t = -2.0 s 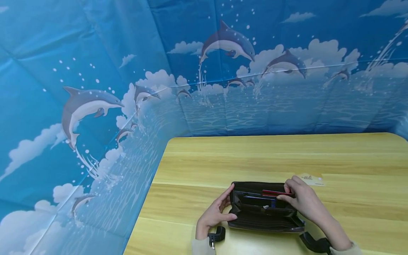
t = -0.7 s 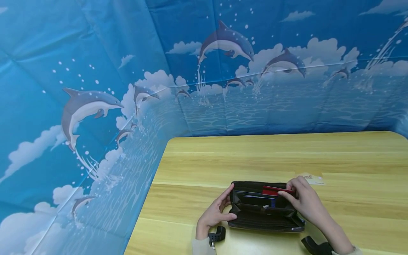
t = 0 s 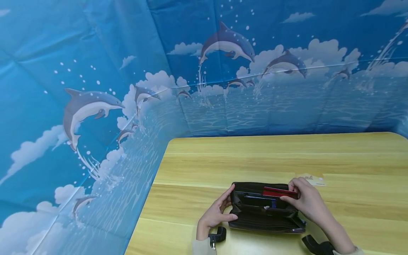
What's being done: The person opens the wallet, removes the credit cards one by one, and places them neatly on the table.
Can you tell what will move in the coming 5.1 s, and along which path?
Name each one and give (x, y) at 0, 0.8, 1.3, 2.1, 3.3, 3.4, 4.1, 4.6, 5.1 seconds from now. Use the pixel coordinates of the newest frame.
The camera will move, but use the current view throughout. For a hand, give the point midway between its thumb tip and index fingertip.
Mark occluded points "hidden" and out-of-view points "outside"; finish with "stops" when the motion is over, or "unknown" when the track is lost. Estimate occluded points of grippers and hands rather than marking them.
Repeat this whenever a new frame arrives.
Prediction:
red card with black stripe: (279, 193) (281, 189) (281, 189) (283, 188) (291, 181) (292, 181) (315, 177) (315, 180) (331, 187)
right hand: (292, 196) (293, 194) (295, 193) (298, 191) (304, 188) (305, 188) (326, 182) (326, 187) (346, 189)

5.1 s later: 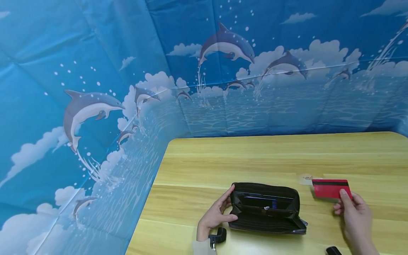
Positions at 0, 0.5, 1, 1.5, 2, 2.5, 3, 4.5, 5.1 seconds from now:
red card with black stripe: (331, 188) (351, 186) (353, 184) (348, 183) stops
right hand: (346, 190) (365, 188) (372, 183) (366, 185) (363, 185) (364, 185) (365, 185) (322, 171) (264, 192)

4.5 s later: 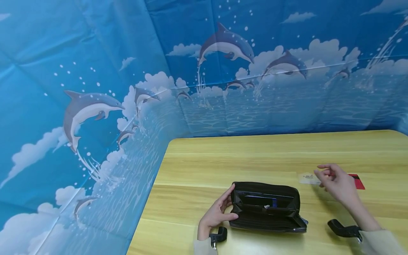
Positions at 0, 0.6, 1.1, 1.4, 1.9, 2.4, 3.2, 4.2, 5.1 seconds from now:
right hand: (322, 170) (265, 191) (265, 197) stops

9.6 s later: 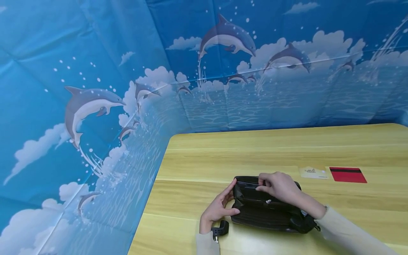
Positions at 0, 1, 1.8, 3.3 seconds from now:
black VIP card: (251, 184) (253, 184) (254, 182) (311, 163)
right hand: (265, 189) (266, 185) (268, 183) (327, 166)

